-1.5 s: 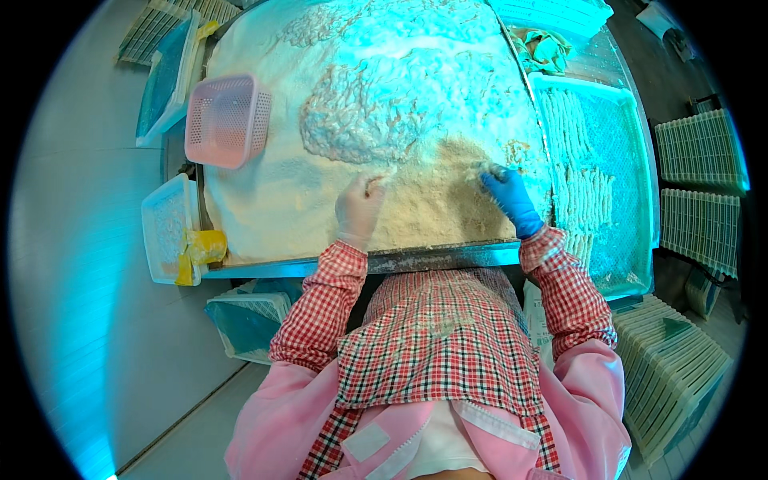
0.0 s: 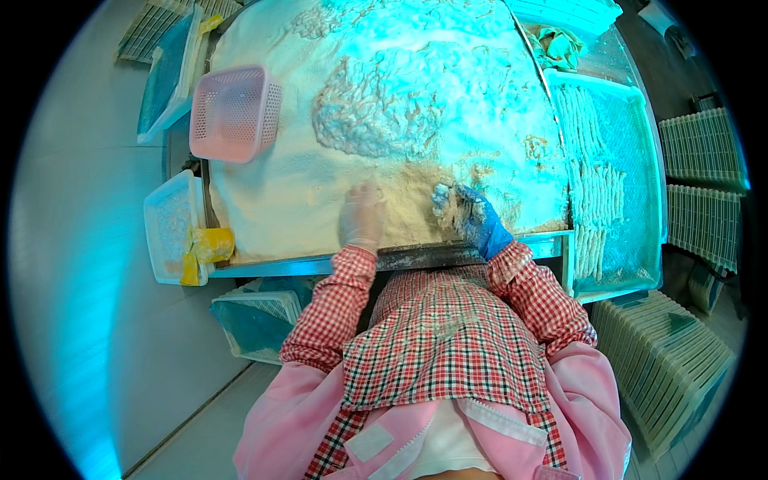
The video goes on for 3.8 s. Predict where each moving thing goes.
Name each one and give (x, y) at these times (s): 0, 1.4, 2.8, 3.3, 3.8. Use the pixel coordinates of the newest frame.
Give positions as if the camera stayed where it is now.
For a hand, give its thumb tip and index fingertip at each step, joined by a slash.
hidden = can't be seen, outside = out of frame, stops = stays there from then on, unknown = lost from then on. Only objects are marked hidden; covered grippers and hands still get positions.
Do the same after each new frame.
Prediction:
flour-coated food strip: (450, 206) (408, 218) (605, 254) (621, 180) hidden
left hand: (386, 202)/(379, 185) (394, 193)/(383, 164) (395, 100)/(388, 87) (396, 108)/(386, 103) (408, 106)/(403, 107)
right hand: (459, 184)/(442, 181) (419, 188)/(403, 184) (619, 249)/(610, 243) (634, 177)/(621, 170) (600, 131)/(601, 127)

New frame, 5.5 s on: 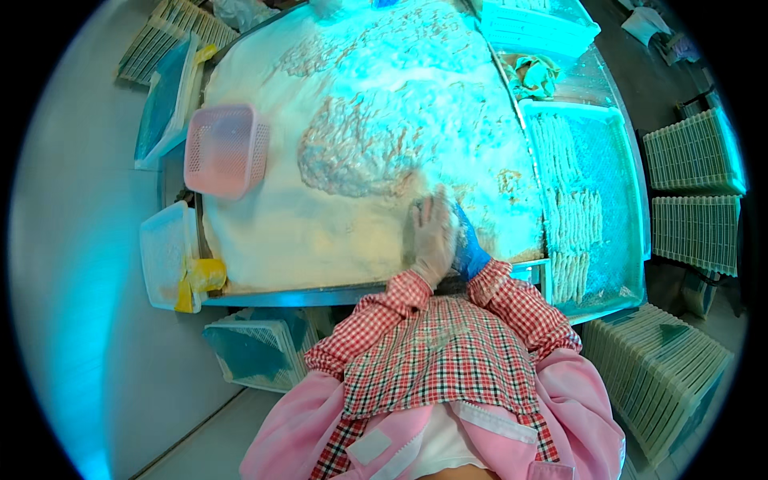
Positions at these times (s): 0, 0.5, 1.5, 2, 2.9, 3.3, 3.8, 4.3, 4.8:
flour-coated food strip: (450, 216) (580, 156) hidden hidden hidden hidden hidden hidden hidden
flour-coated food strip: hidden hidden (399, 207) (390, 209) (475, 241) (607, 225) (605, 238) hidden hidden
left hand: (446, 217)/(435, 192) (403, 136)/(390, 121) (382, 235)/(390, 233) (401, 217)/(393, 202) (469, 216)/(461, 186) (396, 147)/(381, 138) (399, 158)/(393, 153) (412, 219)/(408, 203) (411, 222)/(407, 205)
right hand: (454, 205)/(431, 200) (581, 147)/(577, 144) (549, 169)/(550, 150) (473, 200)/(466, 180) (485, 220)/(467, 206) (616, 213)/(610, 209) (623, 230)/(611, 226) (532, 201)/(538, 180) (492, 186)/(489, 174)

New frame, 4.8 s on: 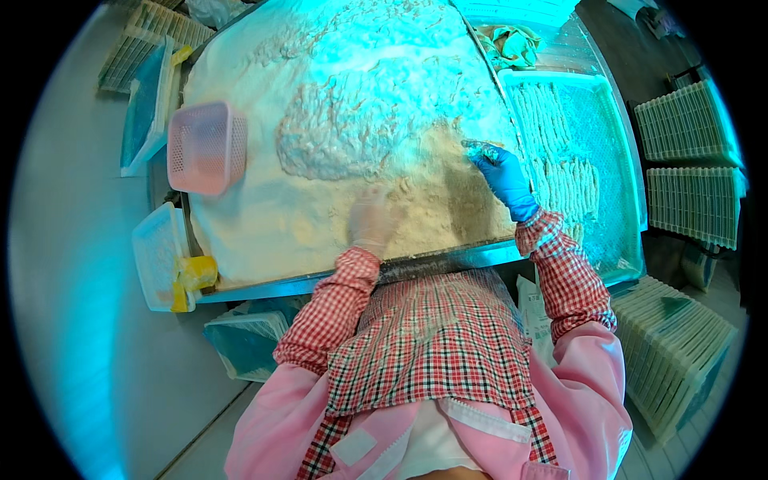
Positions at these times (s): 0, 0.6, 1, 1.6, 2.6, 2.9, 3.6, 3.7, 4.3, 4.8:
flour-coated food strip: hidden (387, 200) (421, 209) (482, 218) hidden hidden hidden hidden hidden hidden
flour-coated food strip: hidden hidden hidden hidden (367, 191) (386, 194) (396, 182) (388, 176) (389, 191) (395, 193)
left hand: (392, 203)/(386, 185) (390, 211)/(383, 197) (423, 204)/(412, 179) (462, 178)/(459, 146) (378, 201)/(378, 183) (386, 210)/(382, 196) (378, 172)/(381, 164) (387, 180)/(393, 171) (397, 200)/(386, 189) (394, 203)/(400, 187)
right hand: (472, 158)/(468, 146) (441, 212)/(439, 197) (430, 198)/(416, 193) (503, 205)/(484, 200) (580, 223)/(586, 209) (448, 192)/(451, 169) (441, 200)/(437, 189) (458, 190)/(451, 171) (453, 211)/(436, 185) (437, 229)/(427, 216)

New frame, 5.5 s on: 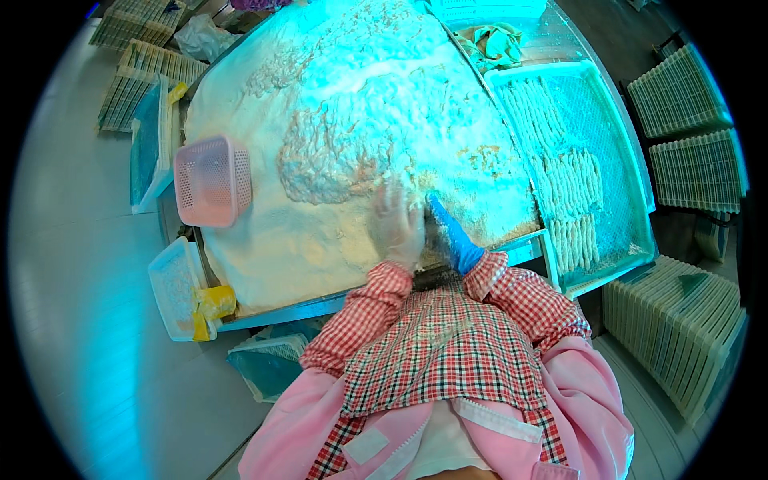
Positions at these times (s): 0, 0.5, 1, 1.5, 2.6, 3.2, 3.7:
flour-coated food strip: (421, 204) (491, 179) (561, 106) hidden hidden hidden hidden
flour-coated food strip: hidden hidden hidden (394, 173) (395, 219) (448, 220) (576, 113)
left hand: (414, 205)/(399, 179) (424, 178)/(401, 151) (381, 169)/(365, 157) (390, 200)/(386, 195) (402, 225)/(389, 211) (433, 200)/(412, 178) (408, 214)/(385, 196)
right hand: (434, 195)/(418, 199) (500, 154)/(486, 153) (568, 91)/(558, 94) (527, 133)/(522, 107) (430, 220)/(426, 218) (448, 195)/(429, 193) (580, 96)/(573, 100)

